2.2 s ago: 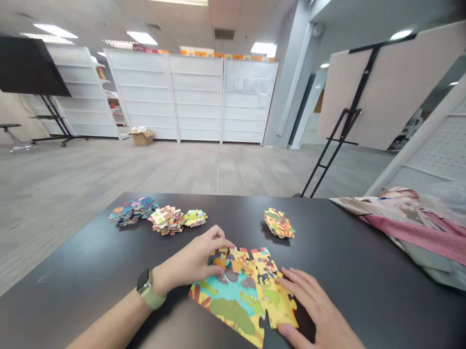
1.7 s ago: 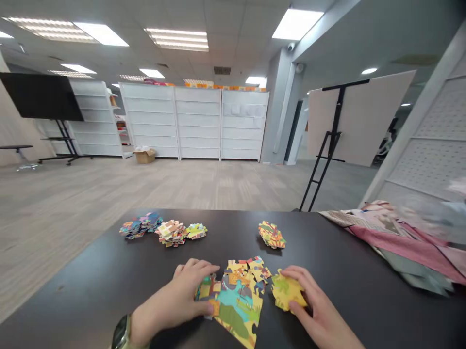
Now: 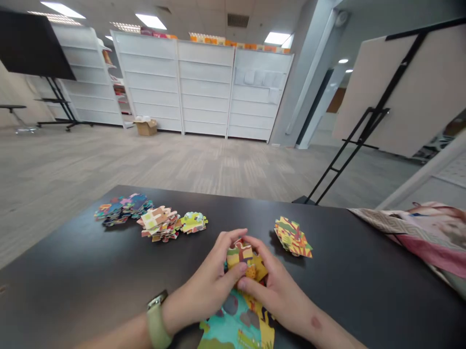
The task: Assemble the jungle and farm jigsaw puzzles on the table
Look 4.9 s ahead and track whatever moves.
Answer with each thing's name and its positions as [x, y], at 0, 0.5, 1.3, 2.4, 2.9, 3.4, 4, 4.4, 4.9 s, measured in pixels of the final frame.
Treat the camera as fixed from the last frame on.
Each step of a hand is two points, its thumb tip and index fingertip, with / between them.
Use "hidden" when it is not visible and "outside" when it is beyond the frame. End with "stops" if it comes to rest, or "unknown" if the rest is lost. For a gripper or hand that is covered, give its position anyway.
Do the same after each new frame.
bunch of jungle puzzle pieces: [242, 286] [261, 280] [246, 272] [259, 253] [264, 245] [251, 266] [257, 248] [245, 259] [236, 247]
small stack of yellow puzzle pieces: [293, 237] [293, 237] [293, 237] [293, 237] [293, 237] [293, 237] [293, 237] [293, 237] [282, 247]
left hand: [243, 262]/[246, 232] outside/[262, 290] [244, 316]/[248, 242] [224, 295]/[224, 270] [243, 321]/[256, 280] [224, 296]/[240, 263] [231, 240]/[230, 224] [237, 276]/[250, 247] [234, 259]/[239, 236]
right hand: [240, 277]/[238, 239] [271, 236]/[277, 217] [257, 275]/[252, 258] [256, 246]/[260, 224] [261, 239]/[268, 223] [252, 272]/[251, 246] [258, 249]/[263, 227] [262, 262]/[260, 220] [278, 248]/[282, 235]

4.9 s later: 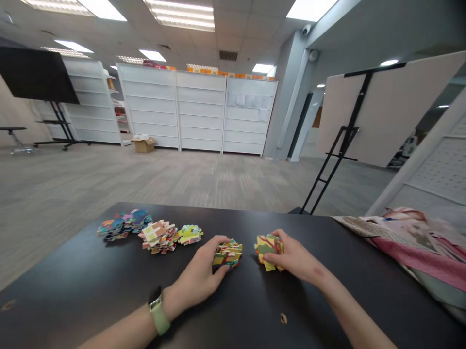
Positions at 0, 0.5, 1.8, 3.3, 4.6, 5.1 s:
bunch of jungle puzzle pieces: [229, 254] [234, 260] [238, 258] [239, 272] [240, 261] [242, 253]
left hand: [227, 265]/[231, 243] [235, 271]/[237, 242] [224, 287]/[237, 260] [228, 290]/[234, 239] [234, 278]/[236, 238] [227, 274]/[233, 239]
right hand: [267, 254]/[271, 242] [242, 282]/[229, 259] [256, 241]/[255, 240] [247, 283]/[238, 262] [243, 269]/[243, 248] [254, 247]/[257, 227]

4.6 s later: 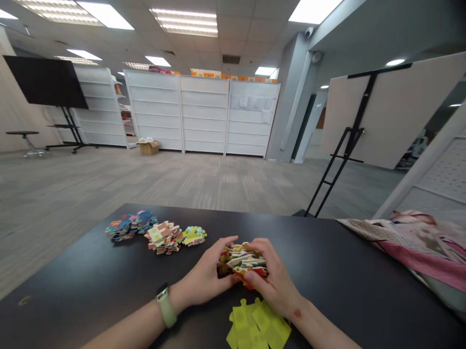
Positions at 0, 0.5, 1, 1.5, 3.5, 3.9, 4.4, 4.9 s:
bunch of jungle puzzle pieces: [243, 263] [245, 255] [240, 267] [241, 268] [230, 271] [232, 280] [244, 272] [257, 270]
left hand: [237, 280]/[239, 240] [230, 276]/[236, 241] [242, 298]/[244, 244] [240, 295]/[245, 254] [239, 299]/[243, 248] [238, 327]/[239, 238] [248, 302]/[246, 241] [250, 288]/[263, 240]
right hand: [246, 270]/[245, 249] [257, 249]/[260, 229] [246, 265]/[243, 237] [252, 275]/[241, 246] outside/[268, 328] [240, 247]/[227, 245] [251, 256]/[246, 243] [256, 249]/[250, 238]

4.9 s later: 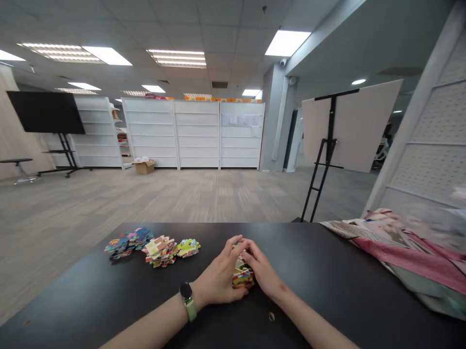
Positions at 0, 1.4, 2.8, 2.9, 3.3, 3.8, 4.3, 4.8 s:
bunch of jungle puzzle pieces: [243, 272] [241, 268] [254, 269] [246, 271] [250, 269] [248, 268] [248, 270] [264, 257]
yellow red-edged puzzle piece: hidden hidden hidden hidden hidden [237, 264] [236, 268] [216, 278]
left hand: [239, 292]/[247, 244] [232, 287]/[234, 242] [248, 303]/[246, 255] [242, 299]/[239, 259] [236, 288]/[236, 265] [232, 255]/[230, 254] [238, 271]/[234, 259] [209, 273]/[211, 264]
right hand: [242, 253]/[238, 244] [250, 247]/[249, 248] [264, 251]/[258, 244] [252, 261]/[250, 251] [241, 267]/[238, 262] [242, 265]/[241, 257] [241, 262]/[242, 253] [248, 285]/[239, 257]

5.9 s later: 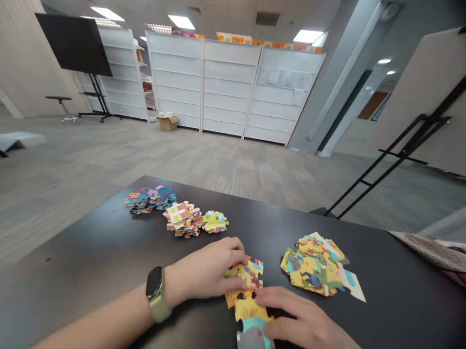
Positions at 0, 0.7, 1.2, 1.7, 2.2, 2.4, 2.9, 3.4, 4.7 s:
yellow red-edged puzzle piece: [253, 273] [259, 282] [264, 288] [261, 288] [263, 289] [261, 289] [263, 289] [267, 291] [261, 283]
yellow and teal hippo puzzle piece: [253, 325] [239, 330] [239, 330] [239, 330] [244, 329] [236, 328] [233, 328] [240, 329] [235, 328]
left hand: [248, 290]/[250, 273] [239, 311]/[249, 287] [242, 318]/[245, 291] [239, 310]/[246, 289] [234, 340]/[249, 310] [230, 328]/[246, 312] [226, 325]/[243, 312] outside/[257, 291] [233, 344]/[251, 280]
right hand: [268, 347]/[250, 340] [263, 304]/[256, 292] [274, 300]/[261, 290] [273, 304]/[257, 305] [274, 308]/[255, 303] [274, 308]/[256, 303] [275, 309]/[259, 302] [301, 283]/[280, 272] [311, 262]/[299, 245]

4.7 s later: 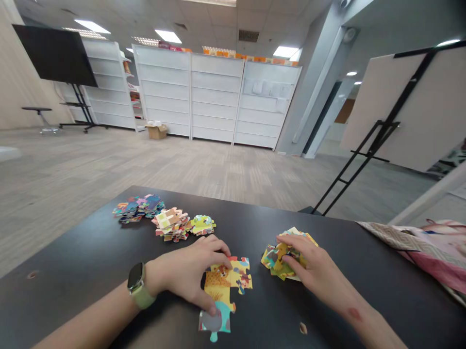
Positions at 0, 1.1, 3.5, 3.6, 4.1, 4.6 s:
yellow red-edged puzzle piece: [241, 273] [236, 262] stops
yellow and teal hippo puzzle piece: [216, 312] [213, 296] stops
yellow and teal shoreline puzzle piece: [284, 256] [239, 308] [235, 293] [240, 292] stops
green and yellow puzzle piece: hidden hidden [273, 256] [273, 256] [275, 267] [259, 326]
left hand: [217, 329]/[234, 273] [224, 335]/[242, 280] [220, 344]/[238, 285] [219, 344]/[238, 285] [216, 335]/[235, 280] [216, 331]/[236, 278]
right hand: [286, 252]/[277, 239] [253, 321]/[242, 318] [249, 308]/[240, 315] [267, 279]/[259, 283] [282, 281]/[269, 258] [269, 319]/[257, 312]

